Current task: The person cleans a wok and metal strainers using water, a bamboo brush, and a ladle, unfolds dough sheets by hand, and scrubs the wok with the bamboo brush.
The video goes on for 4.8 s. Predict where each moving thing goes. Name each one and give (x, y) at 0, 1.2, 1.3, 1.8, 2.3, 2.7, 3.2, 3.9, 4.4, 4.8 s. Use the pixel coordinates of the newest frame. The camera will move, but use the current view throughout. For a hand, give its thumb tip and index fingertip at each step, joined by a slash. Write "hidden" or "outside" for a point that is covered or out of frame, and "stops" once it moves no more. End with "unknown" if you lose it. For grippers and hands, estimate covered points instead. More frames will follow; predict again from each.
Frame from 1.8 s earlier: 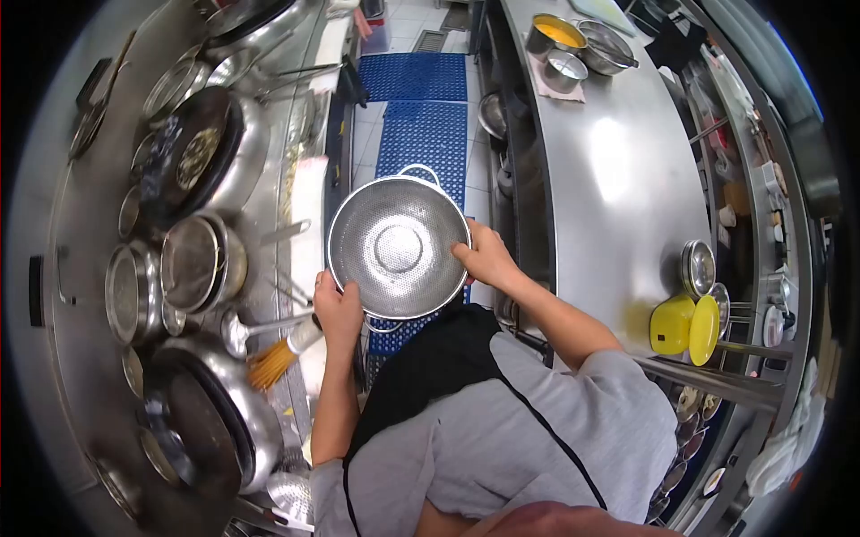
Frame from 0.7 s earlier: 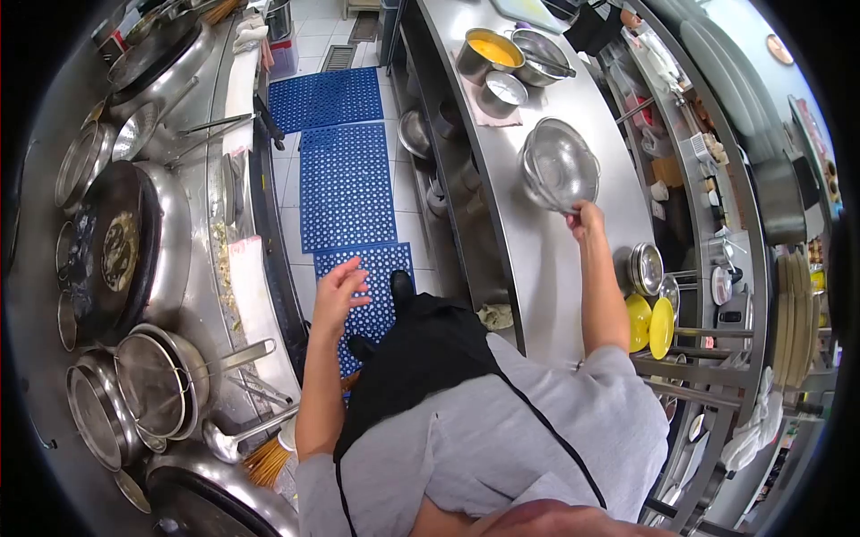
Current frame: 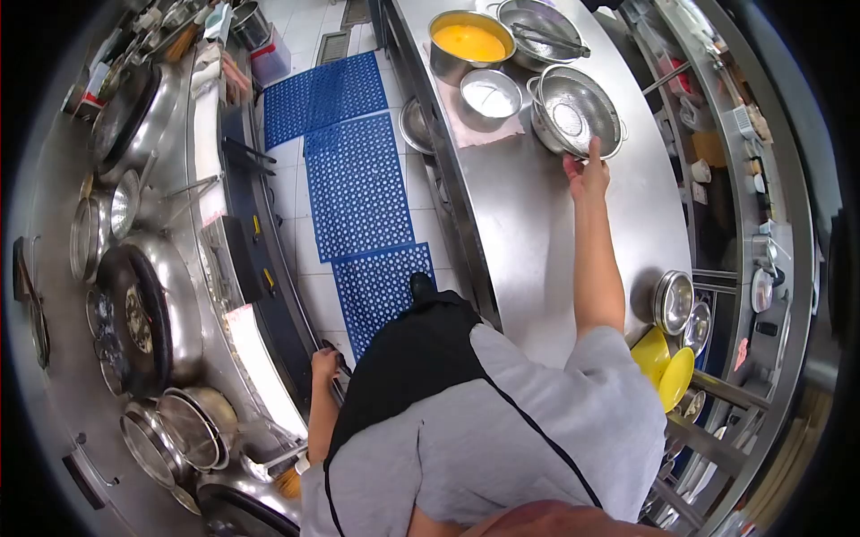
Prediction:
perforated steel colander with two loop handles: (576, 113) (619, 86) (622, 78) (251, 351) outside outside outside outside outside outside
long steel ladle with wooden handle: (275, 463) (275, 463) (275, 463) (275, 463) (275, 463) (274, 458) (196, 486) (161, 490) outside (178, 503)
left hand: (336, 352)/(336, 349) (359, 387)/(352, 372) (359, 396)/(351, 380) (278, 472)/(253, 437) outside outside outside outside outside outside
right hand: (592, 139)/(588, 148) (617, 120)/(617, 131) (622, 122)/(620, 132) (262, 330)/(273, 326) (314, 454)/(294, 452) (315, 442)/(298, 440) (233, 486)/(224, 480) (163, 500)/(171, 505) outside (198, 513)/(182, 505)

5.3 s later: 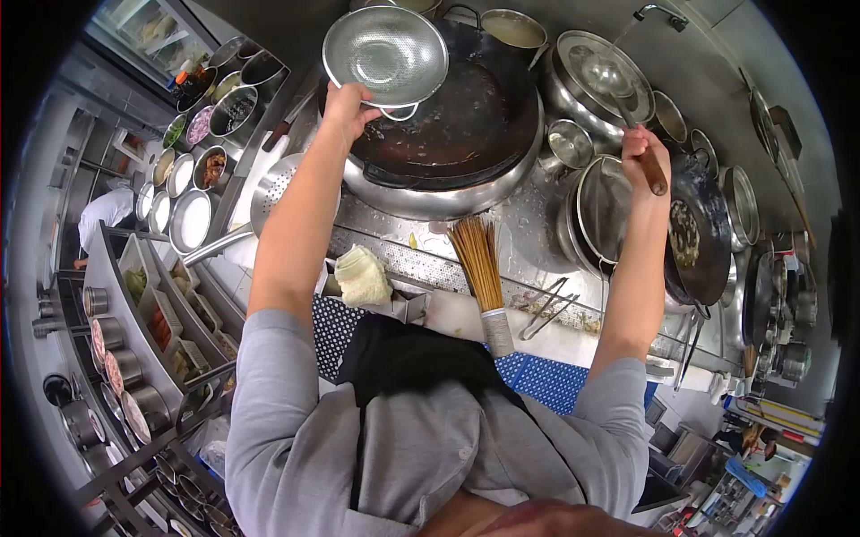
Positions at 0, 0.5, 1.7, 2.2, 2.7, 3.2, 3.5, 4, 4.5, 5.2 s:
perforated steel colander with two loop handles: (386, 58) (462, 87) (418, 30) (413, 75) (411, 79) (387, 78) (338, 64) (341, 97) (334, 93) (419, 162)
long steel ladle with wooden handle: (626, 115) (563, 163) (550, 188) (526, 207) (506, 224) (508, 220) (541, 257) (539, 290) (525, 292) (523, 301)
left hand: (368, 93)/(354, 72) (444, 94)/(448, 95) (366, 45)/(374, 10) (352, 71)/(375, 42) (346, 73)/(366, 47) (321, 83)/(335, 49) (313, 108)/(313, 89) (317, 149)/(326, 137) (314, 150)/(313, 132) (358, 206)/(375, 182)
right hand: (638, 124)/(635, 128) (596, 195)/(570, 186) (570, 290)/(582, 257) (532, 310)/(549, 278) (510, 322)/(527, 293) (505, 324)/(522, 297) (509, 350)/(529, 329) (514, 364)/(528, 344) (527, 351)/(537, 340) (450, 299)/(467, 275)

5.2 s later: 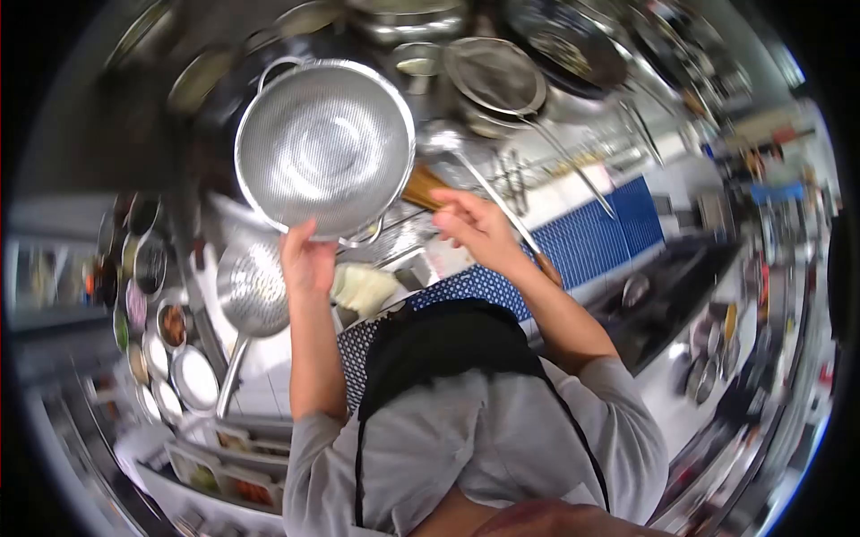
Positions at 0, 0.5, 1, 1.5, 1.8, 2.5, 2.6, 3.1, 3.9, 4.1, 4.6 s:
perforated steel colander with two loop handles: (325, 150) (621, 247) (670, 346) (721, 385) (713, 381) stops
small metal tongs: (512, 181) (512, 181) (512, 181) (512, 181) (512, 181) (512, 181) (512, 181) (512, 181) (545, 220) (613, 271) (706, 367)
left hand: (308, 222)/(304, 198) (580, 271)/(577, 253) (652, 326)/(641, 330) (631, 279)/(625, 284) (617, 277)/(610, 280) (604, 281)/(598, 281) (590, 281)/(587, 279) (441, 329)/(442, 329) (354, 341)/(355, 341) (381, 321)/(381, 323) (432, 298)/(433, 300)
right hand: (439, 221)/(434, 196) (628, 295)/(637, 287) (664, 380)/(664, 378) (708, 397)/(703, 404) (698, 393)/(693, 405) (700, 394)/(701, 400) (709, 374)/(707, 377) (559, 233)/(557, 231) (559, 240)/(555, 251) (617, 295)/(611, 305) (703, 375)/(695, 379)

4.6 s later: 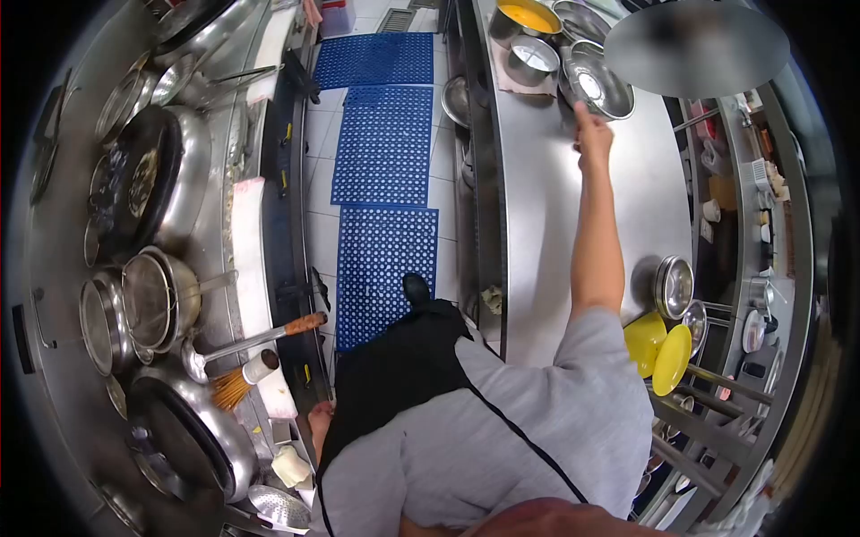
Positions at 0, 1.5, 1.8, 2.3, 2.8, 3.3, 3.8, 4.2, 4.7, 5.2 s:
long steel ladle with wooden handle: (250, 342) (250, 342) (250, 342) (250, 342) (250, 342) (250, 342) (250, 342) (250, 342) (250, 342) (232, 337)
folded pale yellow cloth: (290, 466) (290, 466) (290, 466) (290, 466) (290, 462) (283, 480) (323, 499) (313, 504) (307, 498) (293, 495)
left hand: (325, 402)/(327, 401) (336, 439)/(333, 433) (337, 445)/(331, 439) (363, 463)/(363, 463) (282, 476)/(257, 459) (289, 495)/(278, 484) (325, 516)/(313, 507) (315, 535)/(302, 508) (310, 510)/(287, 496) (285, 506)/(281, 493)
right hand: (577, 104)/(578, 117) (326, 427)/(326, 417) (321, 444)/(327, 434) (333, 441)/(337, 430) (343, 446)/(340, 440) (310, 482)/(287, 467) (296, 508)/(300, 501) (277, 504)/(290, 501) (278, 503)/(297, 504) (284, 330)/(275, 321)

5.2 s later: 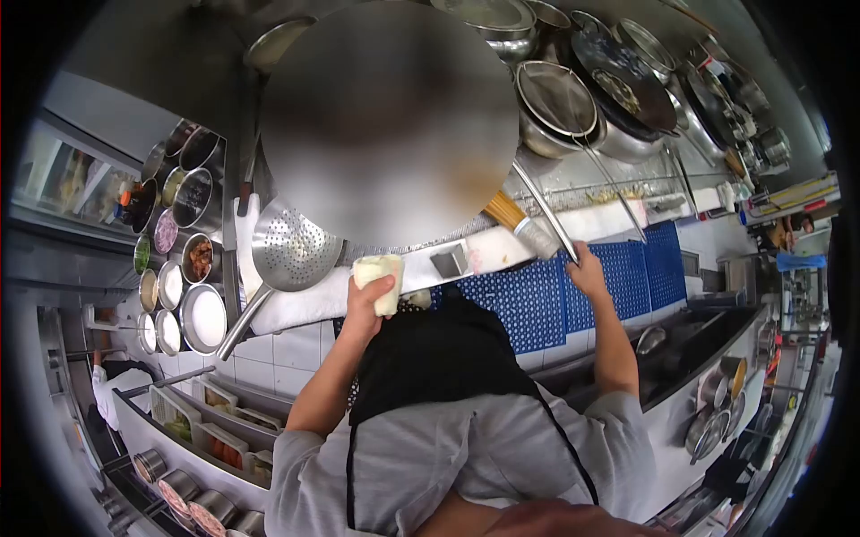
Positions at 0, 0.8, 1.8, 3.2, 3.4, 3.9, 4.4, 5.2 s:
long steel ladle with wooden handle: (540, 201) outside (540, 204) (537, 214) stops
bamboo wok brush: (513, 217) (513, 217) (513, 217) (318, 116) (318, 73) (374, 114) (429, 59) (449, 115)
folded pale yellow cloth: (379, 279) (345, 313) (346, 242) (294, 307) (296, 290) (327, 223) (362, 165) (343, 164)
left hand: (388, 277)/(389, 264) (358, 301)/(350, 287) (343, 224)/(353, 224) (278, 293)/(296, 283) (283, 274)/(294, 269) (311, 202)/(329, 204) (357, 134)/(367, 143) (353, 151)/(353, 154)
right hand: (571, 266)/(573, 256) outside (556, 263)/(565, 277) (334, 123)/(334, 105) (324, 85)/(331, 75) (390, 117)/(387, 105) (453, 64)/(448, 55) (485, 159)/(489, 131)

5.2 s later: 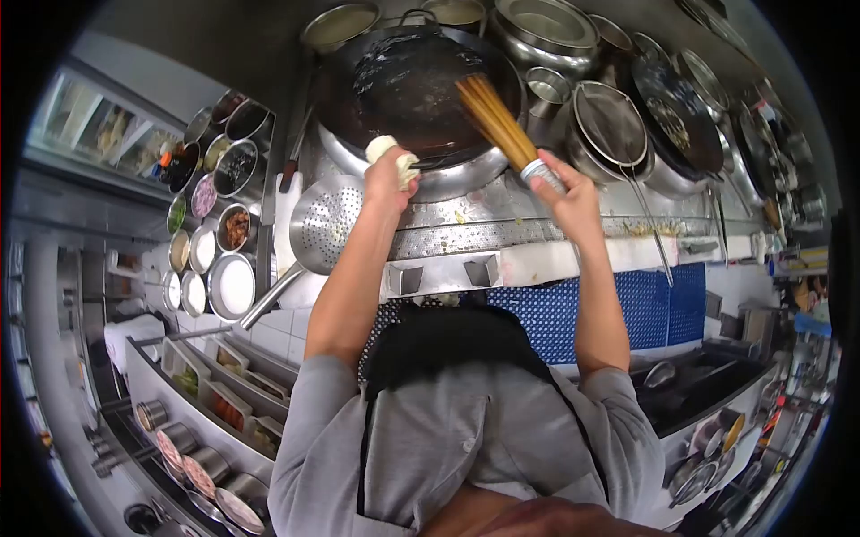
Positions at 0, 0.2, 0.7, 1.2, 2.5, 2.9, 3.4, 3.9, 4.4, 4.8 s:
bamboo wok brush: (504, 130) (458, 128) (384, 154) (374, 166) (387, 117) (392, 97) (376, 141) (508, 165) (534, 235) (449, 126)
large black wok: (417, 94) (417, 96) (413, 106) (406, 113) (420, 90) (421, 78) (400, 90) (405, 110) (427, 91) (418, 94)
folded pale yellow cloth: (392, 160) (386, 164) (365, 194) (351, 214) (351, 152) (349, 123) (322, 205) (328, 188) (389, 162) (399, 161)
left hand: (404, 151)/(404, 153) (398, 153)/(398, 158) (375, 184)/(377, 192) (363, 203)/(364, 209) (371, 142)/(362, 150) (371, 123)/(360, 122) (344, 204)/(320, 179) (336, 177)/(343, 183) (401, 149)/(403, 155) (406, 146)/(410, 155)
right hand: (533, 182)/(541, 154) (496, 184)/(503, 154) (423, 195)/(419, 172) (420, 209)/(412, 185) (436, 182)/(440, 139) (439, 164)/(448, 123) (424, 217)/(431, 166) (527, 257)/(561, 215) (538, 292)/(555, 266) (492, 133)/(480, 113)

